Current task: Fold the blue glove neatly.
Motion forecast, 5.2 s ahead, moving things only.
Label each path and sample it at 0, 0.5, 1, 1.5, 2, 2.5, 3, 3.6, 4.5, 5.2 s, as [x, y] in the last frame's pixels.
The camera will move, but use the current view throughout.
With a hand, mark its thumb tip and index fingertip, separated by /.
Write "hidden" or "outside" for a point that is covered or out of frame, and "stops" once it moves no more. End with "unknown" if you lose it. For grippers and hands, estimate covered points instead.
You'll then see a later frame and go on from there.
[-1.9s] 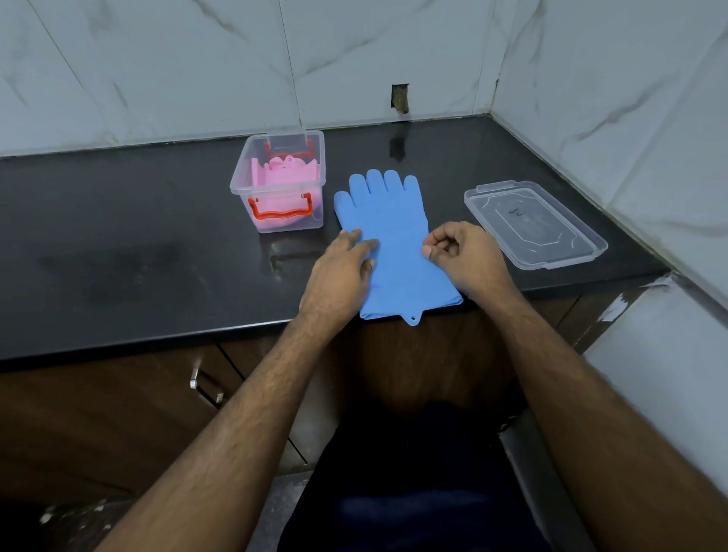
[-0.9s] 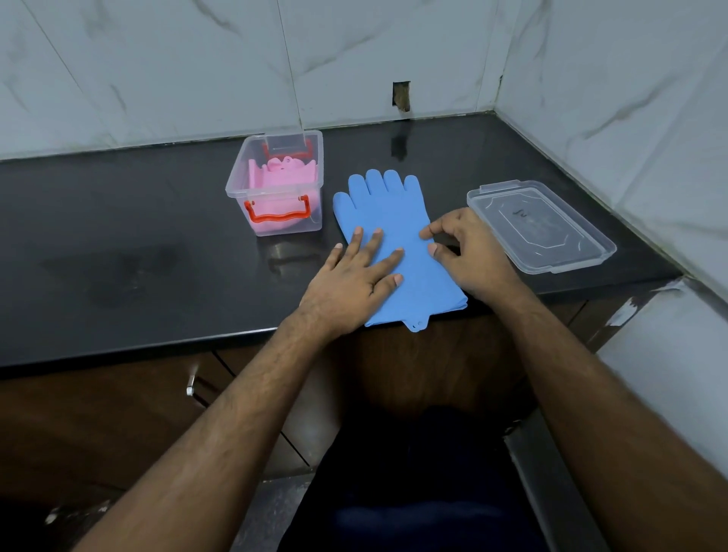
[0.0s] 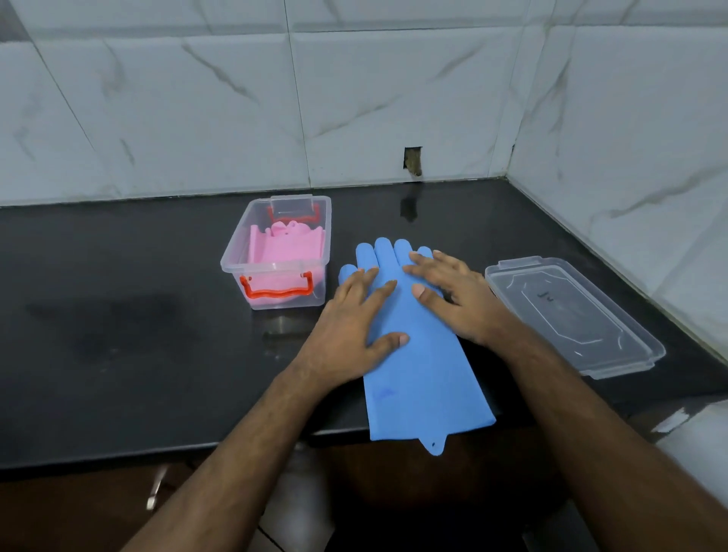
blue rubber glove: [415, 341] [416, 342] [414, 345] [415, 342] [414, 335] [414, 336] [407, 339] [415, 358] [425, 420] [443, 411]
left hand: [405, 333]/[394, 280] [404, 310]/[391, 283] [401, 308]/[380, 263] [402, 307]/[378, 263] [403, 313]/[385, 279] [405, 324]/[379, 278] [396, 409]/[374, 344] [384, 438]/[375, 374] [379, 450]/[405, 449] [371, 373]/[377, 374]
right hand: [416, 288]/[406, 268] [406, 262]/[399, 247] [409, 254]/[397, 245] [419, 249]/[420, 227] [420, 273]/[420, 260] [431, 282]/[434, 276] [460, 339]/[470, 368] [484, 399]/[489, 424] [444, 478]/[488, 412] [493, 427]/[479, 447]

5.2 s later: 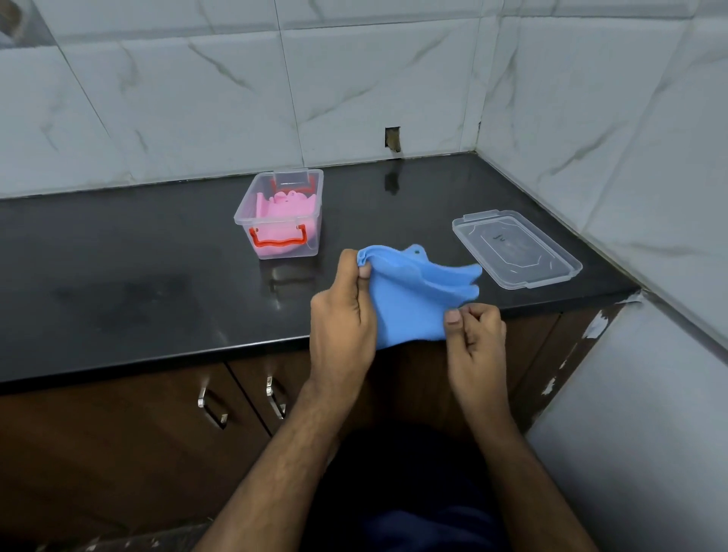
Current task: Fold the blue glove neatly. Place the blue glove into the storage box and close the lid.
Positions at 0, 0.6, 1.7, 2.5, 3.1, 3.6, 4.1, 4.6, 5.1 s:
blue rubber glove: [412, 298] [397, 301] [389, 304] [386, 297] [385, 292] [378, 299] [363, 333] [360, 290] [309, 232]
left hand: [360, 263]/[365, 271] [360, 262]/[351, 281] [363, 315]/[349, 337] [353, 303]/[341, 322] [357, 307]/[344, 331] [320, 303]/[374, 335] [356, 332]/[358, 328] [339, 280]/[339, 267] [282, 208]/[292, 221]
right hand: [449, 314]/[441, 331] [442, 305]/[447, 330] [441, 299]/[442, 323] [430, 292]/[432, 307] [393, 337]/[372, 307] [382, 332]/[355, 295] [350, 400]/[349, 340] [403, 259]/[378, 273] [345, 195]/[355, 229]

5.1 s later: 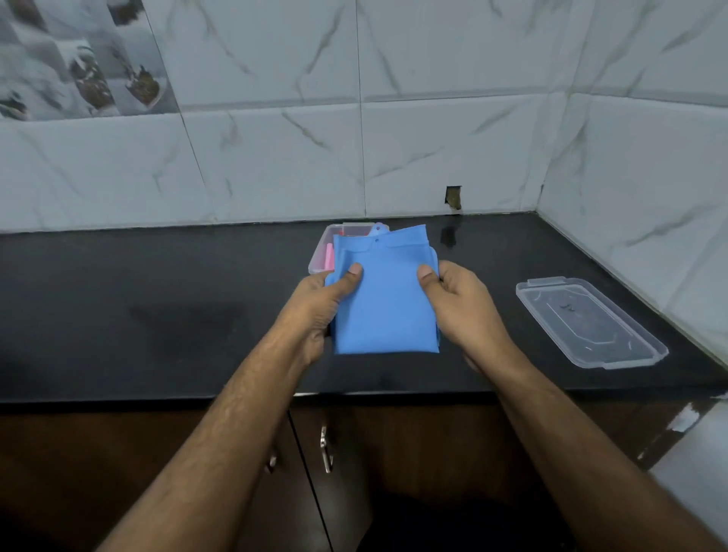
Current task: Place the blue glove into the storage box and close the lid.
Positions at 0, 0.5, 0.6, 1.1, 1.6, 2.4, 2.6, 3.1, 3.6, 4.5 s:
blue rubber glove: [384, 293] [357, 257] [358, 260] [391, 318] [406, 279] [378, 300] [377, 300] [380, 301] stops
clear storage box with red handles: [324, 250] [354, 292] [355, 294] [392, 371] [394, 343] stops
left hand: [361, 269]/[368, 280] [338, 232]/[328, 252] [336, 235]/[327, 257] [359, 287]/[357, 309] [374, 258]/[375, 272] [348, 280]/[355, 291] [349, 279]/[353, 291] [358, 271]/[354, 260] [351, 274]/[355, 247] [355, 286]/[359, 273]
right hand: [424, 262]/[428, 293] [391, 235]/[396, 255] [391, 234]/[395, 256] [434, 286]/[442, 312] [453, 237]/[459, 271] [424, 272]/[426, 282] [425, 275]/[429, 271] [435, 287]/[439, 269] [421, 291]/[431, 259] [413, 289]/[410, 256]

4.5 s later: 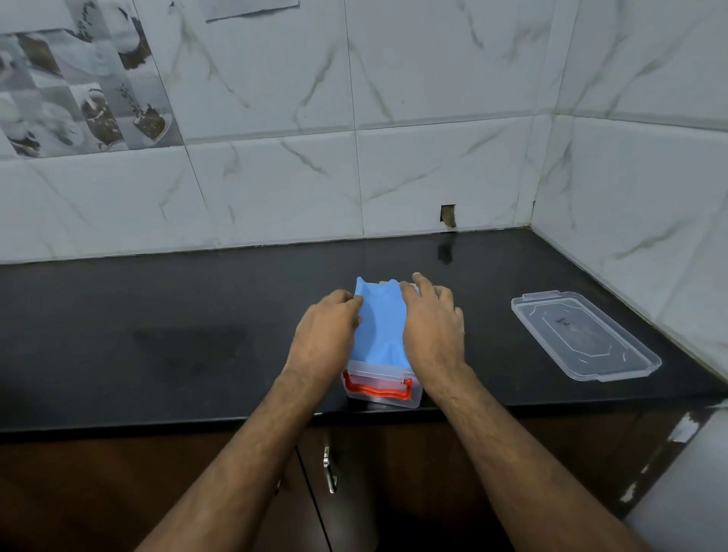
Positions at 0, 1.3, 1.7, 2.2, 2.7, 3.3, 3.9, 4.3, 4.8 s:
left hand: [353, 308]/[357, 294] [364, 312]/[377, 301] [359, 303]/[378, 286] [356, 309]/[379, 293] [365, 300]/[377, 293] [355, 344]/[361, 347] [377, 328]/[376, 325] [366, 314]/[381, 304] [362, 309]/[384, 304]
right hand: [409, 309]/[405, 277] [415, 330]/[419, 304] [407, 311]/[398, 290] [413, 321]/[405, 317] [420, 315]/[389, 302] [410, 358]/[412, 348] [397, 341]/[393, 314] [393, 352]/[408, 311] [391, 345]/[409, 308]

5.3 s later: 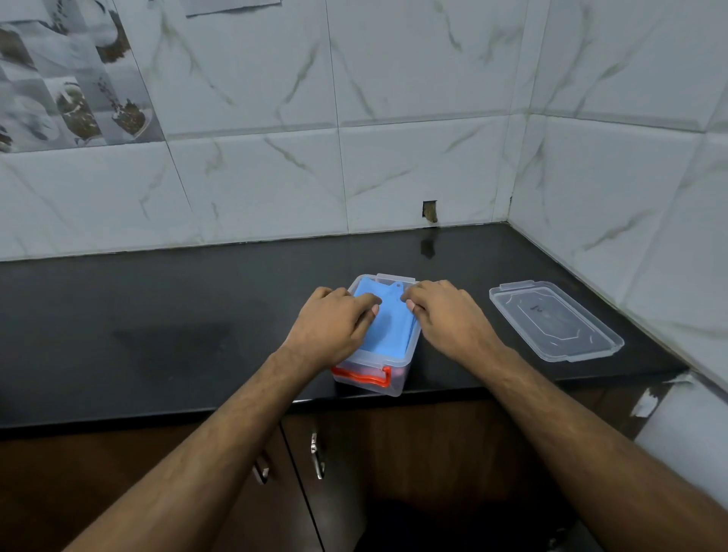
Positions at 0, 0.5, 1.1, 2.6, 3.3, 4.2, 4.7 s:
blue rubber glove: [383, 321] [383, 319] [385, 319] [387, 309] [392, 289] [403, 268] [403, 268]
clear storage box with red handles: [378, 340] [378, 340] [377, 338] [385, 333] [391, 304] [402, 281] [402, 281]
left hand: [370, 303]/[374, 305] [368, 314]/[367, 292] [367, 304]/[363, 302] [387, 320]/[388, 333] [363, 334]/[330, 290] [410, 340]/[399, 320] [479, 339]/[464, 317]
right hand: [408, 299]/[402, 298] [406, 313]/[410, 325] [406, 316]/[413, 322] [405, 354]/[396, 339] [380, 327]/[373, 299] [425, 335]/[448, 314] [517, 343]/[520, 332]

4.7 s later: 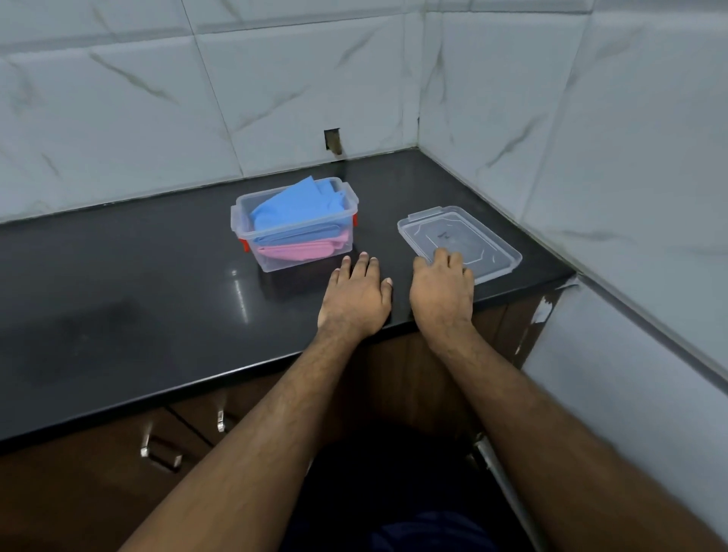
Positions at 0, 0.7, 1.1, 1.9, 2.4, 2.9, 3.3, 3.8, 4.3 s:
clear plastic lid: [460, 242] [449, 258] [412, 226] [282, 199] [295, 203] [298, 204] [296, 203] [295, 204] [305, 205]
left hand: [386, 277]/[372, 256] [385, 288]/[358, 255] [347, 227]/[340, 222] [224, 207]/[226, 198] [232, 199]/[233, 191] [243, 195]/[251, 195] [248, 197]/[238, 214] [236, 207]/[235, 216] [269, 211]/[262, 214]
right hand: [424, 275]/[427, 263] [445, 284]/[440, 259] [390, 159]/[400, 170] [341, 176]/[354, 181] [342, 175]/[350, 191] [349, 182]/[349, 195] [347, 191]/[349, 204] [345, 192]/[355, 207] [365, 201]/[373, 221]

